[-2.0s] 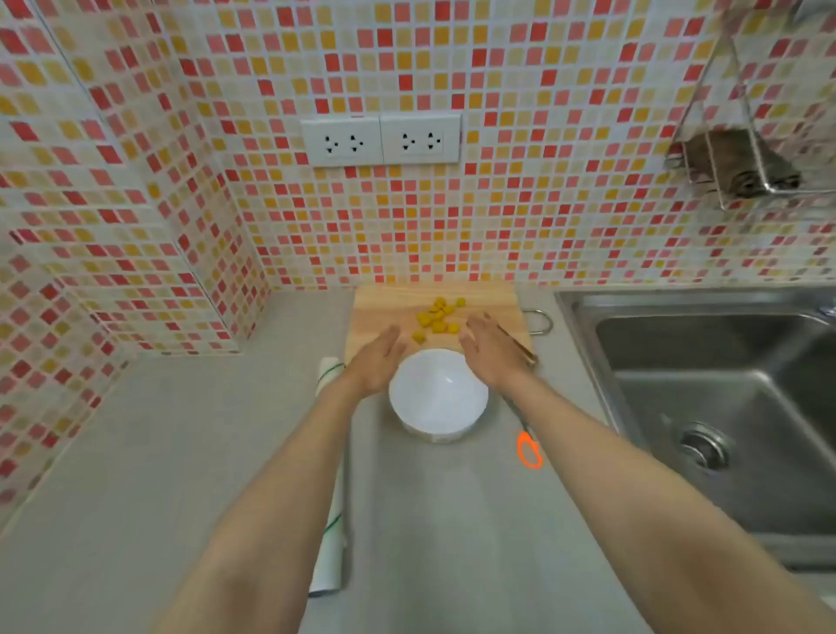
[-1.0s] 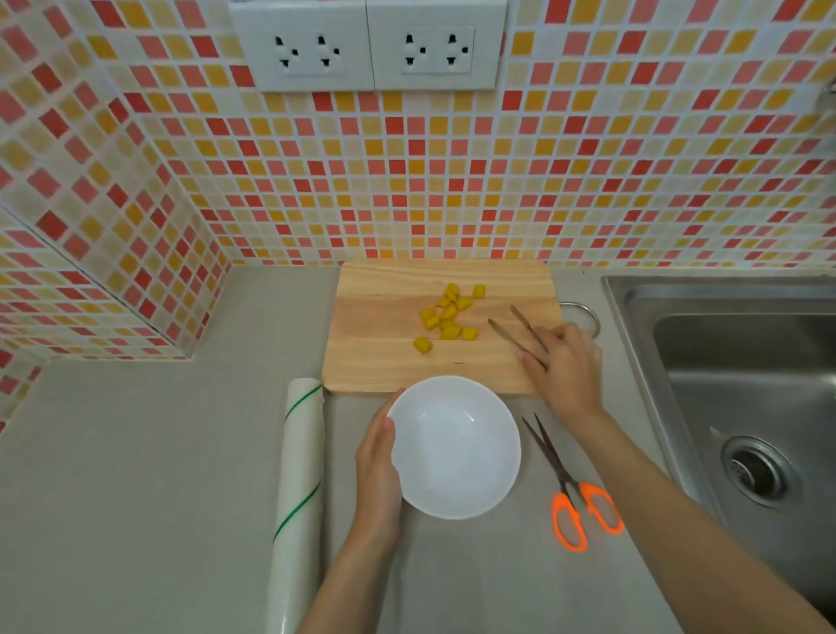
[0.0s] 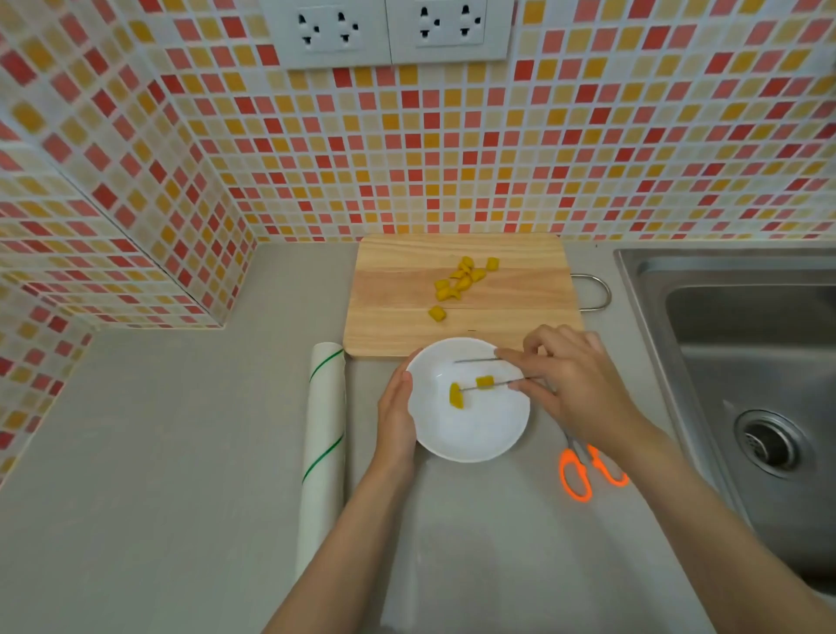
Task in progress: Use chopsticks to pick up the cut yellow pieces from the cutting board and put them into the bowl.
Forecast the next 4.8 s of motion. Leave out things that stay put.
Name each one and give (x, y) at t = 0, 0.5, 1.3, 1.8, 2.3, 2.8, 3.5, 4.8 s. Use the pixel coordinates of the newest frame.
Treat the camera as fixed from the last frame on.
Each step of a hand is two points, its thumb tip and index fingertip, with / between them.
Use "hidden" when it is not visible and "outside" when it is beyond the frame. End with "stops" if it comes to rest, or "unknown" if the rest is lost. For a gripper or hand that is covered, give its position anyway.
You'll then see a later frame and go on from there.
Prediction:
metal tongs: (503, 373) (467, 309) (489, 288) (479, 298) (494, 353) (497, 278) (498, 342) (485, 346)
yellow food piece: (456, 395) (436, 400) stops
yellow food piece: (485, 382) (480, 399) stops
yellow food piece: (438, 312) (434, 310) (491, 422) stops
yellow food piece: hidden hidden hidden (453, 293) (462, 439) stops
yellow food piece: hidden hidden hidden (462, 295) (480, 439) stops
yellow food piece: (478, 275) (478, 275) (478, 275) (478, 275) (478, 275) (478, 275) (474, 341) (463, 374)
yellow food piece: hidden hidden hidden hidden (463, 280) (463, 280) (443, 339) (446, 407)
yellow food piece: hidden (440, 287) (440, 287) (440, 287) (440, 287) (440, 287) (440, 287) (449, 343)
right hand: (514, 383)/(502, 353) (465, 316)/(460, 299) (491, 300)/(488, 271) (477, 301)/(471, 292) (501, 368)/(487, 333) (495, 287)/(494, 263) (505, 355)/(495, 334) (489, 354)/(480, 335)

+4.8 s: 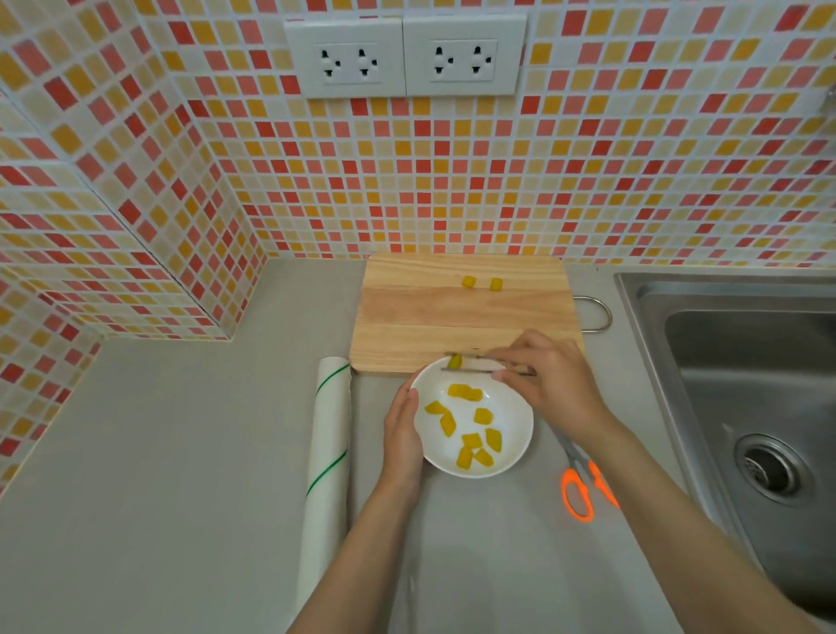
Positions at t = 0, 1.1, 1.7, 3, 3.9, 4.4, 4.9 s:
metal tongs: (490, 365) (517, 314) (517, 335) (497, 415) (534, 336) (510, 382) (534, 316)
yellow food piece: (455, 361) (467, 425) stops
yellow food piece: (496, 284) (493, 303) (471, 416) stops
yellow food piece: (469, 281) (469, 281) (469, 281) (460, 425) (497, 328) (467, 370) (449, 450)
right hand: (494, 372)/(485, 354) (520, 319)/(521, 315) (519, 350)/(521, 319) (492, 417)/(481, 384) (532, 346)/(540, 332) (512, 382)/(504, 370) (533, 329)/(546, 310)

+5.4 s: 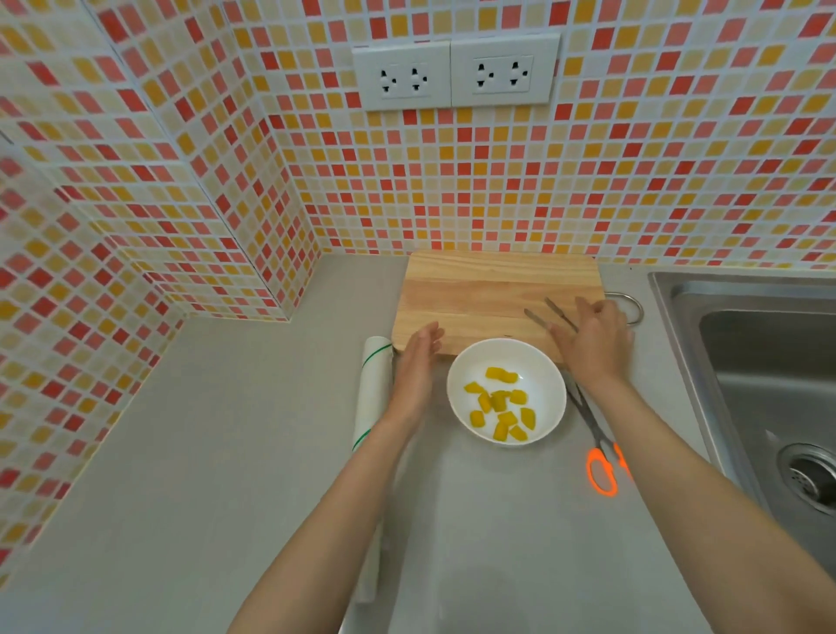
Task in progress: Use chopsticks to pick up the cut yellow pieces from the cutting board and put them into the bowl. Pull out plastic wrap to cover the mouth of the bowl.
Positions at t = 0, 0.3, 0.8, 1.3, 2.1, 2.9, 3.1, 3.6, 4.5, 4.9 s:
plastic wrap roll with green stripes: (368, 451) (368, 456) (366, 443) (385, 397) (412, 393) (430, 394) (416, 405) (405, 399) (423, 403) (422, 404)
clear plastic wrap sheet: hidden hidden hidden (413, 433) (462, 398) (500, 410) (498, 412) (497, 399) (501, 410) (499, 407)
left hand: (424, 332)/(441, 325) (352, 368)/(353, 351) (370, 425)/(368, 396) (392, 388)/(385, 352) (429, 395)/(428, 351) (450, 354)/(448, 327) (451, 375)/(421, 309) (422, 348)/(416, 305) (441, 361)/(432, 327) (442, 361)/(434, 328)
right hand: (555, 323)/(579, 306) (415, 389)/(409, 361) (383, 434)/(366, 427) (423, 368)/(414, 382) (497, 317)/(484, 337) (567, 327)/(551, 336) (583, 335)/(568, 347) (595, 345)/(581, 360) (556, 379)/(561, 357) (548, 379)/(534, 383)

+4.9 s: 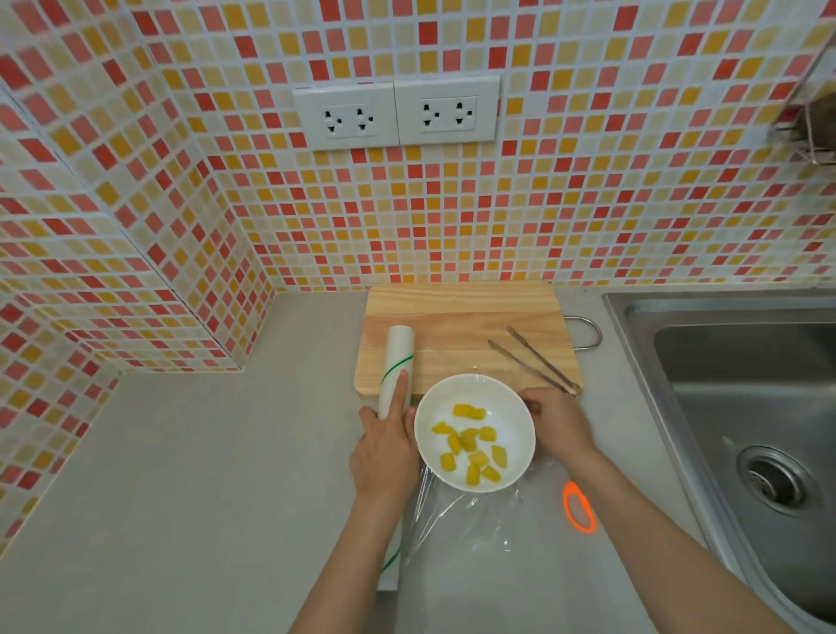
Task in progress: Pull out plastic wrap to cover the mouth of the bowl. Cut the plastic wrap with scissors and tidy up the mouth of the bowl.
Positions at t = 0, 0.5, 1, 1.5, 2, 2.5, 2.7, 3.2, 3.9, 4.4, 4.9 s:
plastic wrap roll with green stripes: (392, 451) (390, 451) (391, 450) (390, 452) (392, 449) (390, 449) (386, 451) (366, 452) stops
orange-handled scissors: (576, 492) (576, 492) (576, 492) (576, 492) (576, 492) (576, 492) (576, 492) (576, 492) (597, 537) outside outside
clear plastic wrap sheet: (473, 447) (471, 447) (470, 443) (471, 446) (469, 444) (464, 446) (463, 445) stops
left hand: (410, 404)/(400, 369) (406, 403)/(394, 368) (406, 403)/(394, 370) (402, 406)/(391, 371) (404, 404)/(390, 370) (396, 404)/(391, 369) (390, 422)/(385, 374) (383, 420)/(351, 383) (379, 416)/(351, 383) stops
right hand: (519, 412)/(506, 418) (524, 353)/(513, 335) (500, 354)/(476, 363) (598, 381)/(563, 370) (544, 415)/(528, 400) (460, 494)/(492, 369) (461, 492)/(490, 368) (464, 492)/(483, 369) (595, 527)/(606, 526) outside/(498, 609) (380, 632)/(401, 629)

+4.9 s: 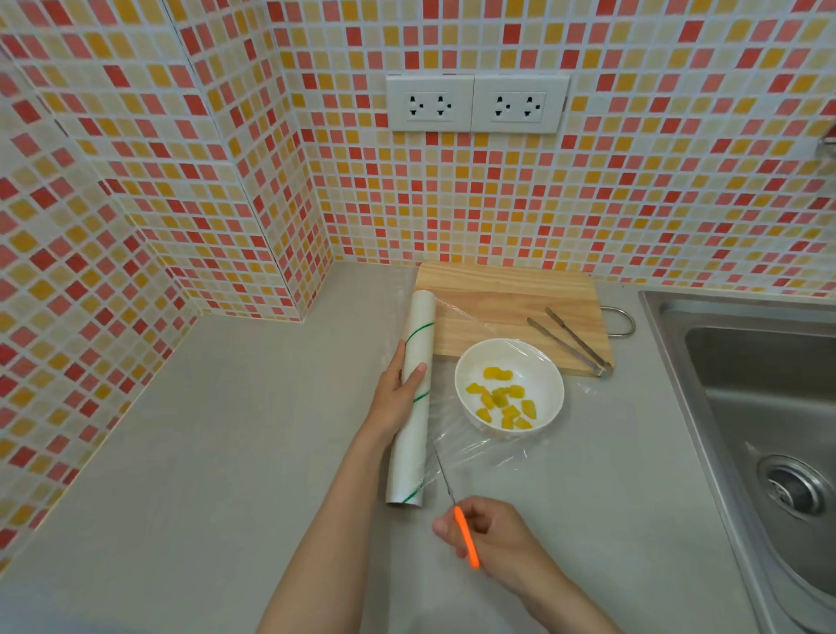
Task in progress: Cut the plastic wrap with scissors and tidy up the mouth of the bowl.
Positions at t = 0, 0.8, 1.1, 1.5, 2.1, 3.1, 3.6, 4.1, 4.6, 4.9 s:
plastic wrap roll with green stripes: (414, 392) (406, 393) (402, 394) (397, 391) (395, 385) (384, 381) (376, 376) (368, 372) (356, 373) (357, 388)
orange-handled scissors: (457, 510) (437, 453) (430, 431) (422, 403) (424, 366) (418, 327) (410, 316) (404, 319) (414, 309) (467, 284)
clear plastic wrap sheet: (496, 393) (489, 388) (485, 386) (482, 379) (483, 366) (466, 354) stops
left hand: (424, 364)/(404, 339) (416, 365)/(397, 343) (412, 368)/(393, 345) (408, 367)/(389, 344) (402, 366)/(387, 340) (392, 371)/(380, 344) (382, 369)/(371, 342) (368, 365)/(360, 340) (356, 368)/(347, 343) (377, 391)/(357, 354)
right hand: (424, 525)/(440, 530) (413, 439)/(432, 478) (410, 420)/(430, 460) (406, 391)/(417, 435) (406, 354)/(412, 396) (408, 310)/(416, 351) (404, 296)/(402, 347) (394, 299)/(394, 355) (402, 290)/(416, 333) (453, 287)/(453, 312)

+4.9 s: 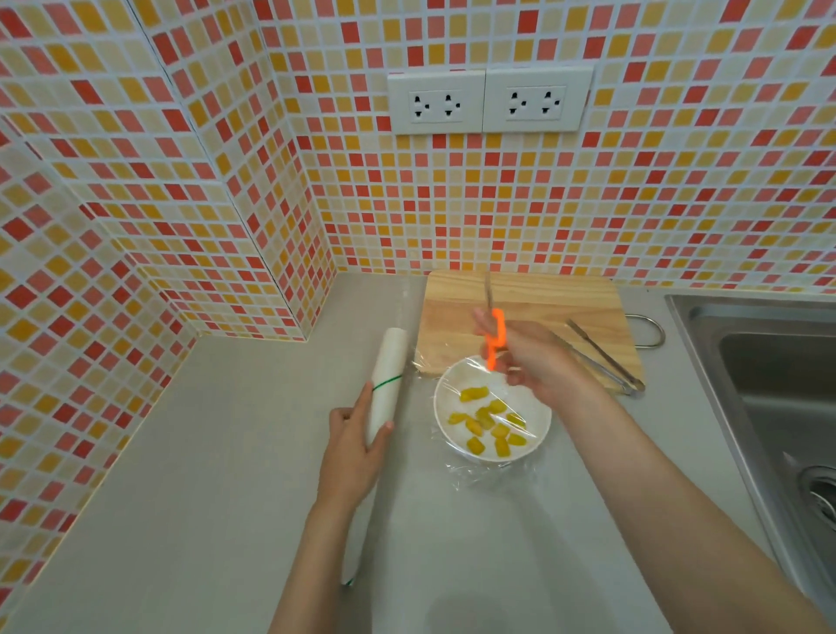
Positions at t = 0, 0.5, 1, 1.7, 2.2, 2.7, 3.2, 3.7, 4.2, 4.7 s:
white bowl: (491, 409) (491, 409) (497, 410) (522, 438) (510, 432) (507, 435) (502, 436) (501, 430) (505, 426) (508, 425)
plastic wrap roll with green stripes: (370, 444) (373, 449) (341, 443) stops
orange-handled scissors: (494, 323) (658, 482) (658, 484) (672, 486) stops
clear plastic wrap sheet: (489, 413) (489, 413) (501, 417) (522, 441) (510, 436) (506, 437) (501, 440) (501, 430) (505, 426) (508, 425)
left hand: (389, 420)/(367, 379) (407, 422)/(385, 382) (427, 400)/(428, 396) (445, 372)/(473, 397) (449, 376)/(440, 412) (449, 384)/(447, 409) (421, 398)/(421, 366) (445, 417)/(447, 400) (405, 391)/(423, 375) (443, 401)/(470, 384)
right hand: (470, 310)/(470, 335) (652, 495)/(664, 501) (657, 496)/(660, 485) (576, 414)/(576, 410) (526, 382)/(517, 359) (556, 375)/(516, 381) (568, 388)/(524, 394) (544, 372)/(513, 367) (597, 407)/(561, 400) (582, 387)/(536, 374)

